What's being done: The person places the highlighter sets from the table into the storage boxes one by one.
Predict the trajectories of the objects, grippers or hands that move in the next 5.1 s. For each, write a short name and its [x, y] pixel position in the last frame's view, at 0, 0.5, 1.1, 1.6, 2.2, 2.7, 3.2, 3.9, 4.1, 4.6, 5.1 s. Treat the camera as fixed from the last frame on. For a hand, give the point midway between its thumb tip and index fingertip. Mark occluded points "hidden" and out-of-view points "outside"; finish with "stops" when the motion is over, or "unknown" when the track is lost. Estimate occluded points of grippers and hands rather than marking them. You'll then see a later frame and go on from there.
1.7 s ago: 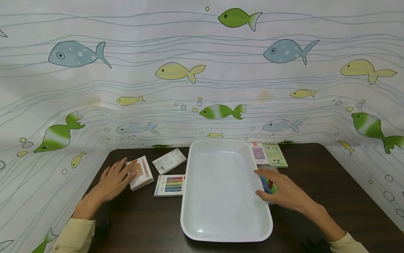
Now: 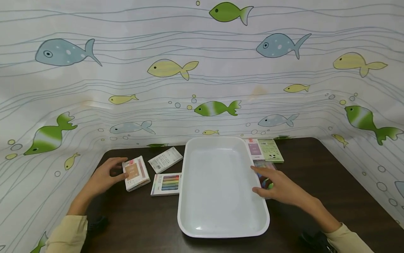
white highlighter box with tan label: [136, 174] [135, 173] [136, 174] [137, 173] [136, 173] [136, 172] [136, 172] [136, 171] [137, 171] [143, 171] [144, 171]
left hand: [123, 168] [123, 171] [126, 173] [128, 172] [126, 171] [126, 168] [124, 167] [124, 166] [125, 166] [131, 165] [131, 164]

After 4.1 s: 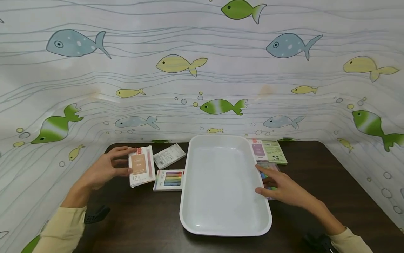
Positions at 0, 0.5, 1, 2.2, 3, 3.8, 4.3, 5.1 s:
white highlighter box with tan label: [141, 166] [147, 167] [147, 166] [154, 162] [168, 159] [173, 159] [171, 159] [178, 159]
left hand: [129, 160] [135, 160] [136, 159] [144, 154] [158, 152] [164, 153] [162, 151] [170, 152]

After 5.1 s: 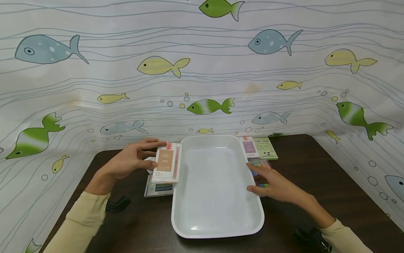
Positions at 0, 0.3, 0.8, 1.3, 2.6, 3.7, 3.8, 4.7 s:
white highlighter box with tan label: [167, 162] [177, 162] [189, 167] [198, 170] stops
left hand: [157, 156] [167, 154] [180, 158] [190, 162] [182, 145] [166, 144] [165, 145] [152, 158]

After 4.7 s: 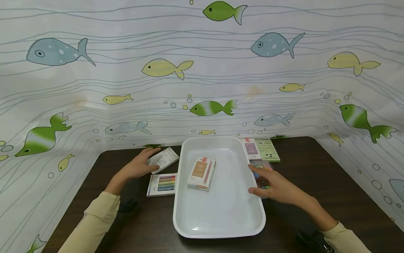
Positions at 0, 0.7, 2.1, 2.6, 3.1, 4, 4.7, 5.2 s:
white box with printed text and barcode: [163, 160] [162, 160] [160, 161] [159, 160] [159, 160] [156, 157] [157, 153] [158, 152]
left hand: [155, 158] [150, 161] [150, 162] [148, 160] [147, 159] [142, 156] [143, 152] [143, 150]

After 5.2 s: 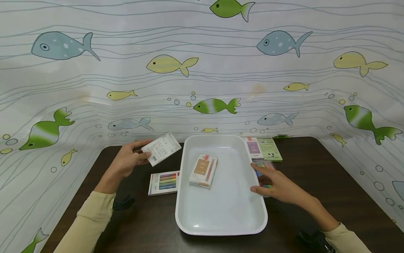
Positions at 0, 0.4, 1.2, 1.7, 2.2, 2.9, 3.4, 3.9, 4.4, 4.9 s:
white box with printed text and barcode: [161, 149] [163, 149] [181, 157] [192, 169] [203, 181] [209, 194] stops
left hand: [146, 147] [148, 147] [166, 155] [178, 164] [190, 174] [189, 168] [182, 163] [170, 168] [159, 175] [154, 184]

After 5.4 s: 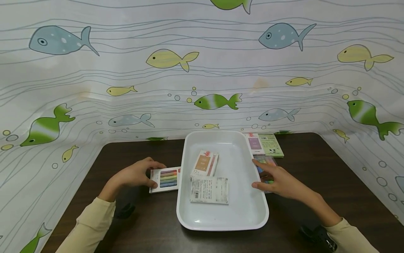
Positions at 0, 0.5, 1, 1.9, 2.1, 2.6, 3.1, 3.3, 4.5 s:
white box with rainbow markers window: [165, 179] [166, 178] [163, 173] [171, 172] [179, 176] [189, 170] [196, 164] [200, 161] [217, 155]
left hand: [157, 179] [154, 172] [147, 166] [154, 163] [162, 165] [172, 158] [179, 152] [183, 149] [200, 145]

